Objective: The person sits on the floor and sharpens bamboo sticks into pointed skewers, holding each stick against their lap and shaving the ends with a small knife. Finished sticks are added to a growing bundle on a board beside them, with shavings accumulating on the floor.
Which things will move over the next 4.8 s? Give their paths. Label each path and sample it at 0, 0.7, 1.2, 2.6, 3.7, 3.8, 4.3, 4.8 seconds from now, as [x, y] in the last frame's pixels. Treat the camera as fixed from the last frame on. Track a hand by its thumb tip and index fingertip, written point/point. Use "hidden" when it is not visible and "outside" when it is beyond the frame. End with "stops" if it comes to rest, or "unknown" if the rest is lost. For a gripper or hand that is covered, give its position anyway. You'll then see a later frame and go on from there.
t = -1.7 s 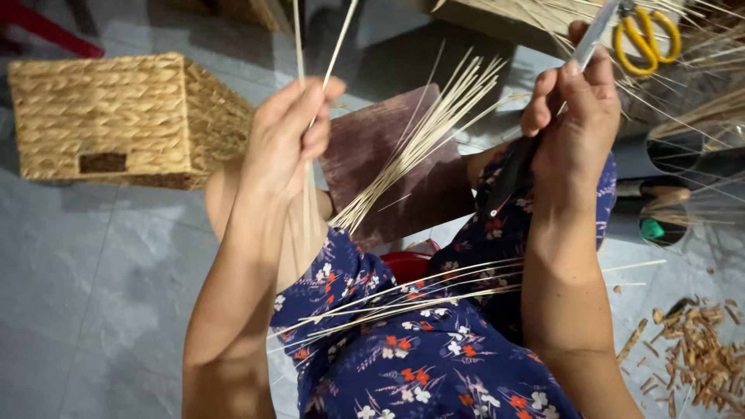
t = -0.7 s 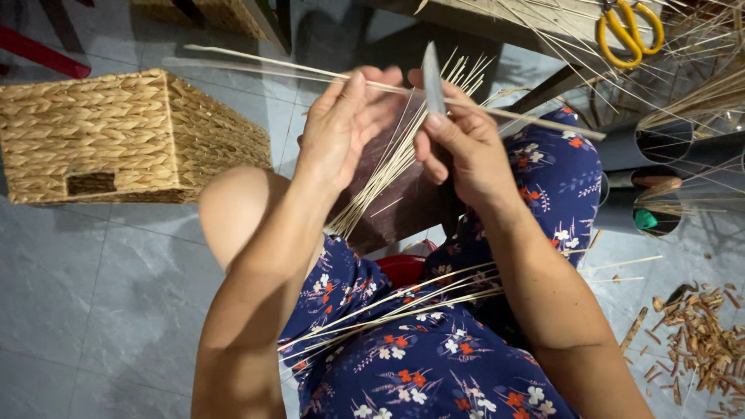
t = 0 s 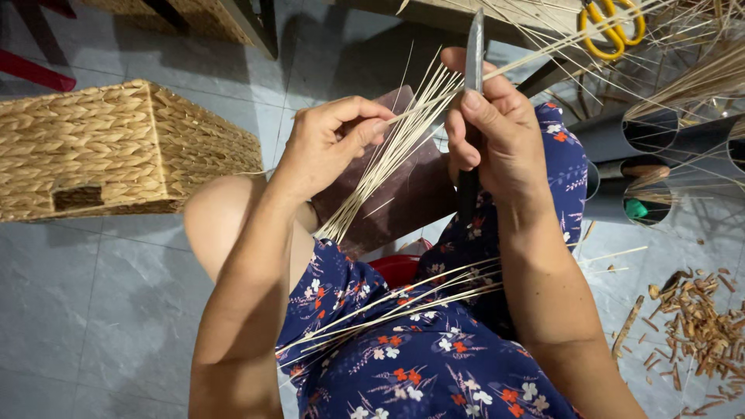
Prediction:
small knife with black handle: [471, 116] [418, 136] [428, 129] [488, 115] [482, 117] [514, 110] [529, 122] [519, 131]
pair of thin bamboo sticks: [489, 76] [402, 75] [391, 79] [425, 85] [403, 90] [373, 88] [375, 106] [396, 147]
left hand: [377, 126]/[388, 117] [367, 100]/[368, 103] [361, 103]/[357, 105] [347, 128]/[344, 129] [345, 121]/[342, 121] [328, 112]/[328, 111] [376, 111]/[384, 99] [413, 136]/[404, 119]
right hand: [468, 92]/[448, 54] [403, 132]/[393, 89] [412, 122]/[406, 73] [486, 85]/[486, 43] [479, 83]/[477, 53] [534, 66]/[541, 37] [568, 68]/[565, 54] [550, 74]/[541, 65]

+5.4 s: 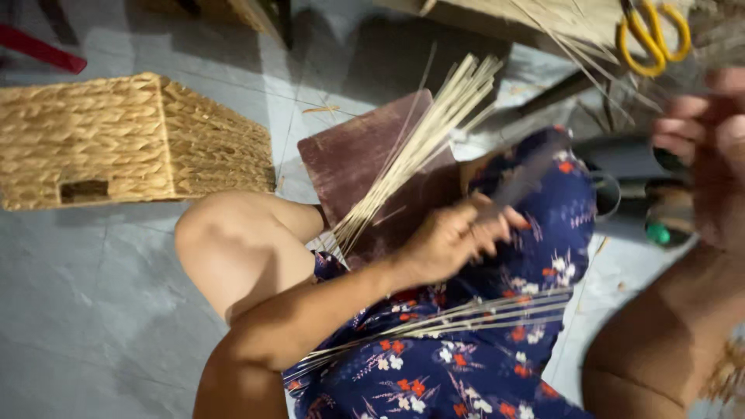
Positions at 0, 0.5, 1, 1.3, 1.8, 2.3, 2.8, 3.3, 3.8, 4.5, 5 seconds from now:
small knife with black handle: [501, 200] [523, 274] [521, 281] [520, 282] [520, 279] [522, 279] [521, 276] [521, 276] [519, 273] stops
left hand: [495, 227]/[507, 227] [519, 294]/[520, 296] [518, 301]/[516, 297] [520, 299]/[517, 302] [523, 294]/[528, 297] [526, 295]/[526, 297] [524, 292]/[525, 295] [525, 292]/[524, 296] [524, 289]/[521, 295] [525, 288]/[524, 294] [525, 285]/[526, 291]
right hand: [709, 110]/[701, 78] [526, 192]/[518, 189] [531, 209]/[524, 207] [532, 218]/[526, 216] [535, 221]/[532, 219] [535, 219]/[532, 218] [533, 215]/[531, 215] [531, 209]/[531, 208] [528, 205]/[529, 205] stops

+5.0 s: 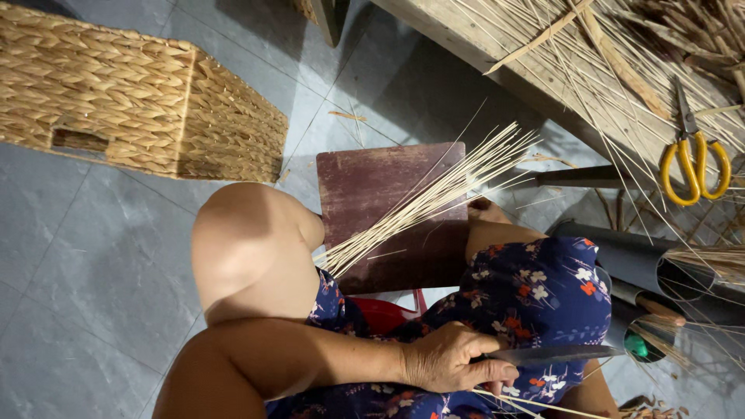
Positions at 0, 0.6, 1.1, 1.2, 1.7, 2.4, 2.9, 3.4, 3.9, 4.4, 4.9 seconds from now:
small knife with black handle: [505, 355] [506, 356] [533, 327] [528, 315] [578, 354] outside outside [490, 403] [511, 381] [619, 411] [444, 389]
thin bamboo stick: hidden hidden hidden hidden hidden [503, 386] [493, 383] [508, 374] [498, 377] [435, 347] [493, 384]
left hand: [510, 375]/[507, 378] [510, 376]/[505, 377] [521, 343]/[512, 356] [527, 329]/[524, 344] [553, 367]/[541, 375] [415, 410]/[420, 400] [443, 381]/[442, 380] [433, 347]/[427, 342] [404, 357]/[397, 353] [371, 332]/[372, 328] [418, 364]/[414, 353]
right hand: [523, 276]/[527, 277] [521, 272]/[527, 274] [593, 242]/[591, 239] [693, 277]/[677, 272] outside/[685, 415] outside outside [495, 403]/[507, 336] [514, 371]/[518, 322] [645, 396]/[654, 358] [445, 383]/[436, 336]

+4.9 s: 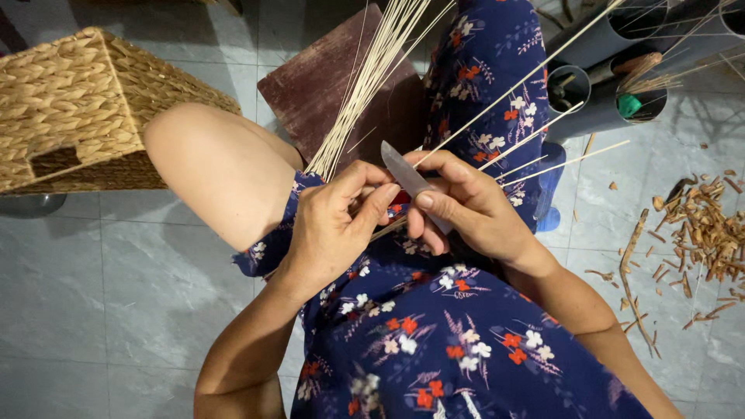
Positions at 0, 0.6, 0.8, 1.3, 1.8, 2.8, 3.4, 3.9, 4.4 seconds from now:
small knife with black handle: [428, 200] [431, 201] [433, 200] [485, 181] [527, 170] [459, 196] [525, 155] [439, 199] [587, 121]
thin bamboo stick: [442, 144] [441, 152] [434, 159] [415, 180] [397, 196] [428, 134] [406, 163] [421, 143] [313, 127]
left hand: [392, 187]/[387, 184] [382, 199]/[380, 197] [377, 201]/[377, 199] [352, 217]/[353, 213] [337, 227]/[337, 220] [358, 194]/[356, 194] [353, 197]/[352, 199] [362, 189]/[361, 189] [285, 166]/[289, 160]
right hand: [424, 191]/[402, 163] [429, 195]/[408, 168] [434, 194]/[412, 164] [482, 167]/[468, 133] [527, 147]/[514, 114] [457, 191]/[437, 139] [528, 130]/[518, 103] [435, 190]/[418, 144] [602, 81]/[601, 50]

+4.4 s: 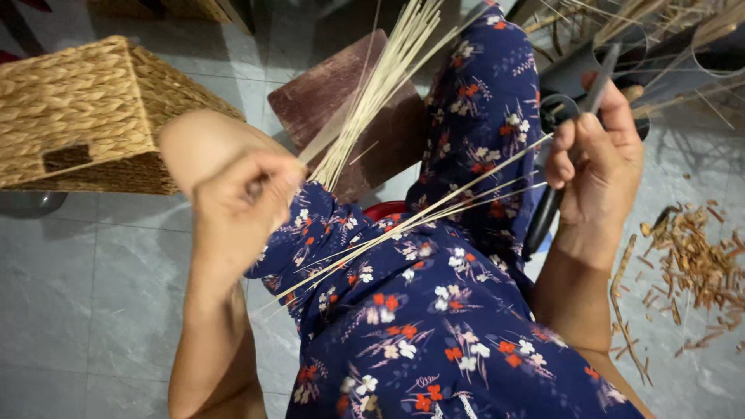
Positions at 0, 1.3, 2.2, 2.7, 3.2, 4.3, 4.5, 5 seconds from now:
small knife with black handle: [573, 145] [468, 182] [424, 209] [445, 198] [472, 190] [533, 174] [604, 173] [426, 209]
thin bamboo stick: hidden [434, 138] [450, 145] [442, 156] [420, 180] [404, 204] [367, 192] [409, 177]
left hand: [295, 173]/[299, 168] [378, 203]/[377, 190] [381, 194]/[383, 194] [366, 210]/[370, 212] [337, 232]/[343, 229] [345, 231]/[348, 230] [312, 221]/[319, 222] [379, 199]/[380, 200]
right hand: [586, 111]/[584, 84] [465, 169]/[453, 116] [418, 206]/[398, 174] [439, 194]/[423, 162] [469, 177]/[455, 145] [539, 156]/[534, 125] [622, 122]/[638, 97] [416, 203]/[399, 174]

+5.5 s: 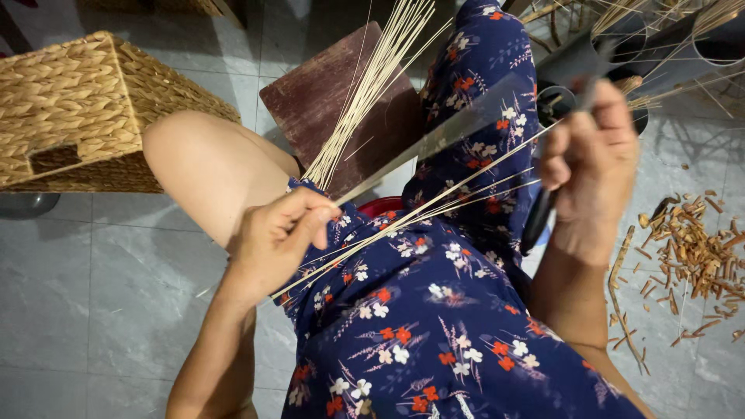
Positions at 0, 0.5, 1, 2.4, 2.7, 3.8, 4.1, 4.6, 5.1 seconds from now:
small knife with black handle: [566, 145] [464, 187] [517, 162] [597, 195] [586, 200] [587, 166] [579, 159] [520, 173] [453, 195]
thin bamboo stick: [361, 189] [451, 155] [455, 179] [341, 99] [350, 117] hidden hidden hidden hidden
thin bamboo stick: hidden hidden hidden hidden hidden [433, 231] [418, 210] [398, 184] [408, 176]
left hand: [329, 208]/[337, 211] [394, 203]/[402, 199] [417, 211]/[422, 215] [333, 94]/[334, 102] [349, 120]/[349, 116] [427, 237]/[423, 233] [402, 217]/[401, 217] [385, 198]/[386, 200] [368, 209]/[368, 204]
right hand: [569, 109]/[573, 80] [458, 177]/[447, 145] [516, 147]/[509, 130] [642, 133]/[626, 166] [635, 143]/[616, 145] [610, 131]/[598, 124] [593, 132]/[581, 127] [518, 147]/[501, 128] [439, 179]/[426, 154]

